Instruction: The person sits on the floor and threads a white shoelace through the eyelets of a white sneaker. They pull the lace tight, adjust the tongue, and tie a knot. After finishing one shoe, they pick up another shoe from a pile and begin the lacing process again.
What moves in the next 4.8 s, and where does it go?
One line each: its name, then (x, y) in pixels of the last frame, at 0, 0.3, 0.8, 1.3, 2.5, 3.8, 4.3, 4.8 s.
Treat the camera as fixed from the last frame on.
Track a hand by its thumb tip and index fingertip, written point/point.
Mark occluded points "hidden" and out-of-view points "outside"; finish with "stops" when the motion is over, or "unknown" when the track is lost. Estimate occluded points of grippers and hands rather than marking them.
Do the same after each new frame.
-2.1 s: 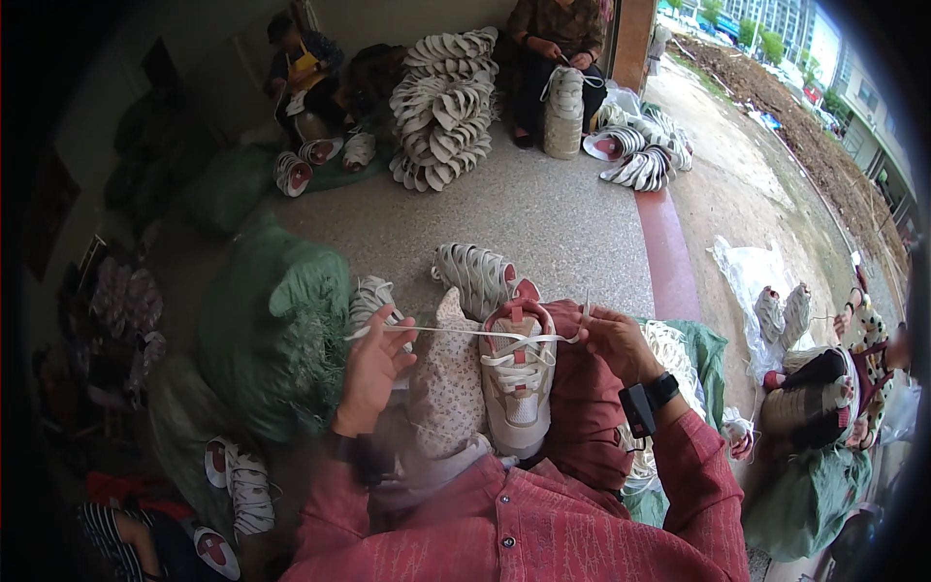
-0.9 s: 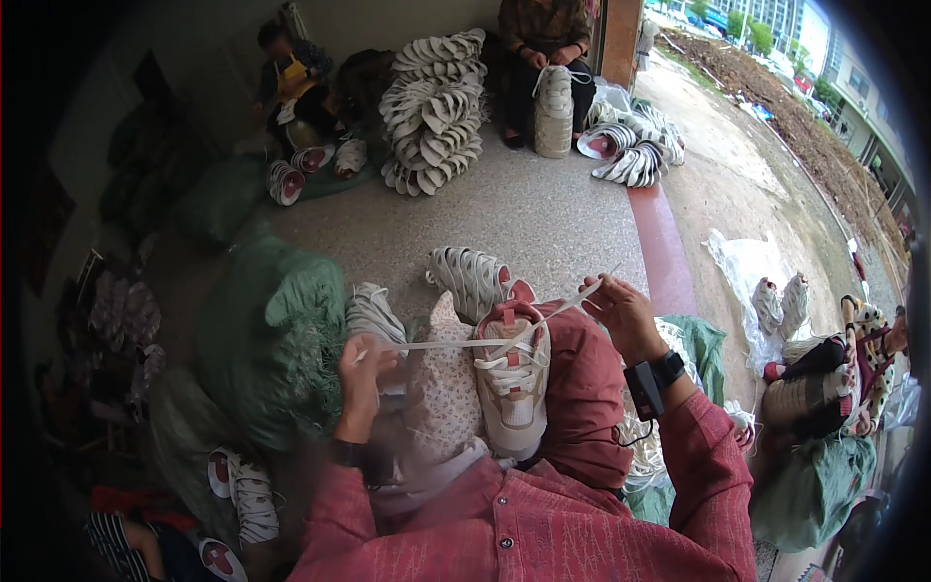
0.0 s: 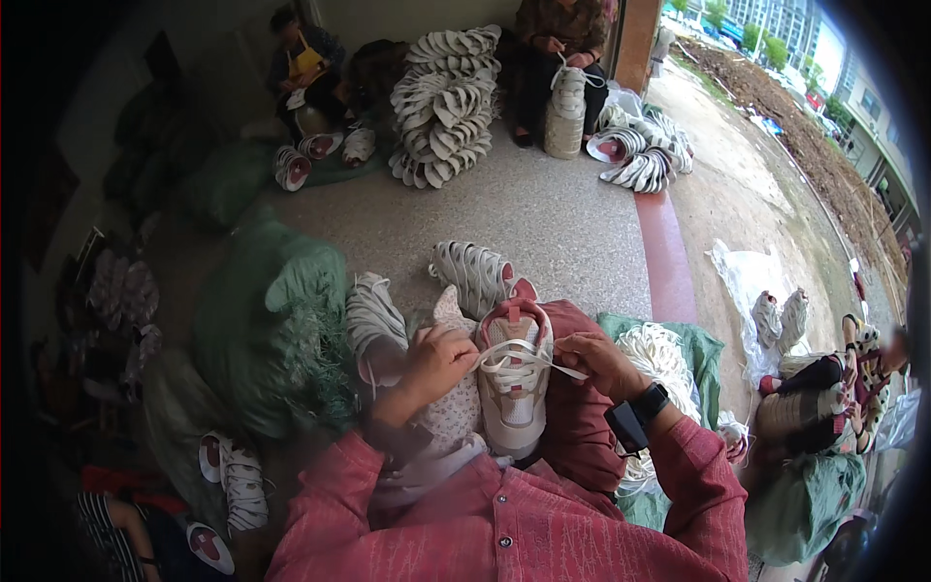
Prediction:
white shoelace: (515, 359) (511, 360) (514, 360) (513, 364) (516, 359) (528, 352) (531, 352) (539, 326)
stack of laced white sneaker uppers: (514, 381) (514, 381) (514, 381) (514, 383) (513, 377) (522, 383) (523, 386) (533, 382)
left hand: (474, 353)/(472, 352) (474, 350)/(469, 350) (484, 349)/(479, 348) (487, 360)/(480, 348) (490, 359)/(492, 337) (528, 339)/(534, 336) (530, 342)/(533, 340) (519, 337)/(520, 333)
right hand: (562, 341)/(559, 352) (559, 340)/(561, 352) (556, 338)/(555, 352) (551, 341)/(552, 345) (546, 296)/(545, 298) (555, 366)/(545, 355) (548, 364)/(541, 364) (572, 316)/(559, 322)

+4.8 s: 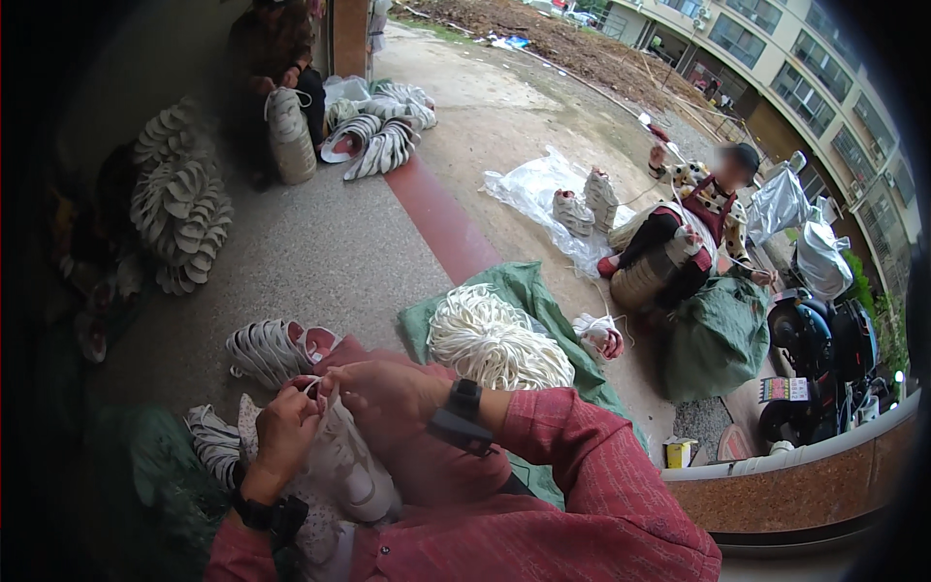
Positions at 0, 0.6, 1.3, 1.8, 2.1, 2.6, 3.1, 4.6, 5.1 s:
white shoelace: (320, 400) (318, 434) (319, 433) (318, 436) (317, 441) (314, 441) (321, 442) (206, 466) (320, 463)
stack of laced white sneaker uppers: (346, 458) (332, 459) (328, 461) (328, 461) (328, 461) (328, 461) (332, 461) (248, 469) (337, 459)
left hand: (315, 416)/(313, 412) (268, 427)/(258, 426) (278, 433)/(272, 431) (283, 431)/(277, 430) (288, 421)/(281, 419) (276, 441)/(262, 417) (310, 471)/(300, 454) (212, 468)/(199, 443) (319, 466)/(310, 441)
right hand: (337, 377)/(330, 389) (357, 410)/(342, 396) (340, 396)/(340, 395) (327, 404)/(330, 407) (343, 434)/(351, 422) (350, 432)/(332, 427) (363, 430)/(352, 421) (380, 385)/(373, 372) (384, 383)/(375, 371)

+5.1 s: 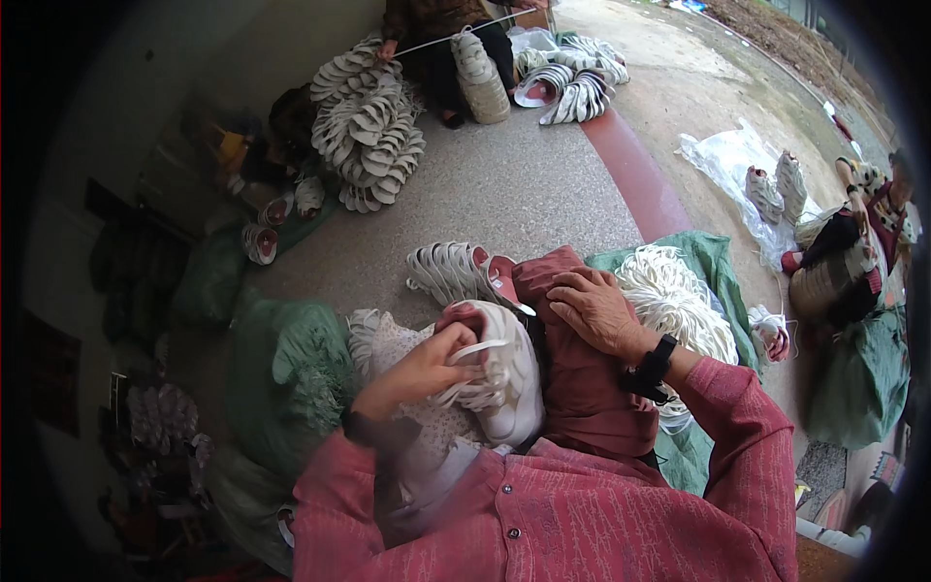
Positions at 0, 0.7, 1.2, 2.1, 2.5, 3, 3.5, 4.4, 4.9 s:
white shoelace: (473, 371) (427, 369) (470, 367) (418, 419) (422, 369) (430, 292) (528, 193) hidden hidden
stack of laced white sneaker uppers: (492, 371) (470, 374) (488, 368) (462, 392) (422, 389) (489, 309) (561, 205) (549, 251) (549, 251)
left hand: (472, 373)/(471, 349) (429, 369)/(433, 342) (459, 373)/(457, 351) (430, 418)/(430, 387) (349, 378)/(375, 350) (434, 290)/(422, 238) (385, 380)/(381, 360) (371, 347)/(380, 338) (390, 381)/(376, 364)
right hand: (560, 310)/(554, 298) (561, 309)/(557, 299) (550, 373)/(544, 366) (513, 398)/(497, 388) (441, 464)/(412, 393) (491, 295)/(478, 276) (556, 194)/(557, 197) (569, 261)/(570, 268) (579, 322)/(561, 282)

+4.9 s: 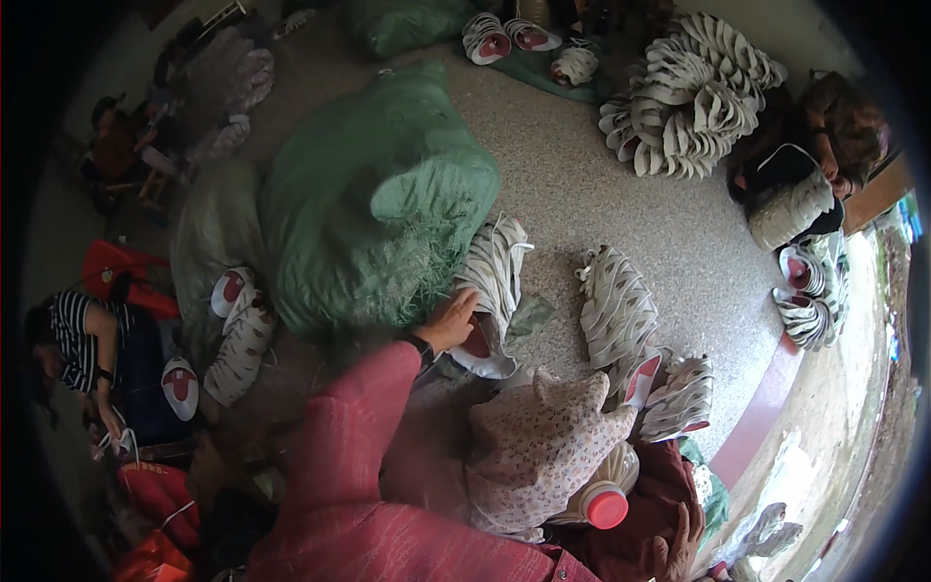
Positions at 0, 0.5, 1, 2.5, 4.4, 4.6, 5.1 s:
bunch of unlaced white and pink sneaker uppers: (487, 303) (486, 299) (479, 322) (486, 320) (499, 331) (505, 331) (491, 329)
left hand: (469, 323)/(477, 294) (457, 302)/(454, 265) (452, 339)/(459, 310) (464, 317)/(459, 285) (470, 351)/(498, 326) (486, 343)/(505, 319) (461, 353)/(479, 320)

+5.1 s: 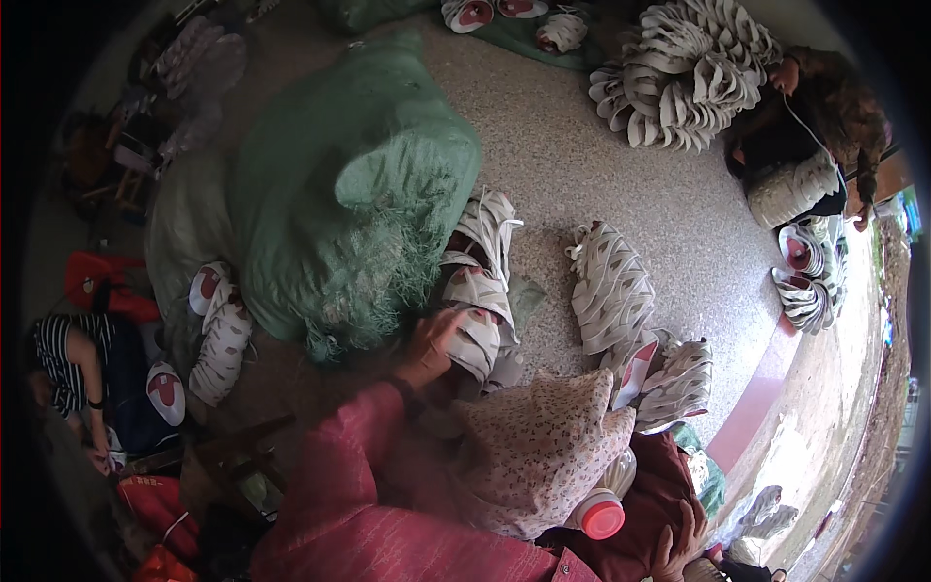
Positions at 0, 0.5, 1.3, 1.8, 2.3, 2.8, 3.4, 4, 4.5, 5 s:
bunch of unlaced white and pink sneaker uppers: (474, 320) (481, 314) (372, 546) hidden outside outside hidden (654, 569) (620, 563) (621, 563)
left hand: (444, 344)/(462, 308) (454, 307)/(458, 266) (326, 510)/(337, 516) unknown
right hand: (666, 528)/(685, 503) (668, 526)/(686, 500) (660, 547)/(694, 513) unknown

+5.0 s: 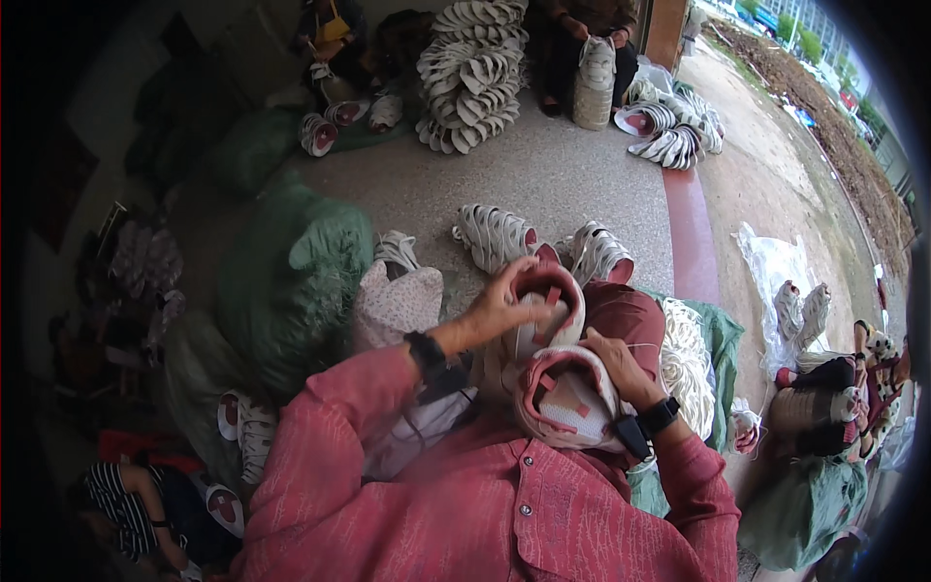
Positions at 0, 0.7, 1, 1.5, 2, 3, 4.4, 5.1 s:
bunch of unlaced white and pink sneaker uppers: (541, 317) (530, 340) (561, 405) stops
white and pink unlaced sneaker upper: (567, 397) (768, 222) (817, 111) (737, 266) (583, 390) (588, 371) (524, 300) (527, 370)
small bunch of white and pink sneaker uppers: hidden hidden (613, 234) (496, 277) (539, 299) (427, 338) (354, 273) (526, 317)
left hand: (549, 313)/(544, 261) (528, 307)/(496, 246) (563, 283)/(538, 172) (449, 222)/(476, 205) (472, 327)/(487, 323) (412, 229)/(425, 202) (324, 193)/(362, 180) (530, 251)/(539, 242)
right hand: (591, 338)/(579, 342) (850, 167)/(824, 138) (873, 176)/(844, 141) (793, 208)/(761, 189) (610, 338)/(602, 307) (643, 330)/(620, 289) (578, 252)/(574, 240) (619, 252)/(586, 257)

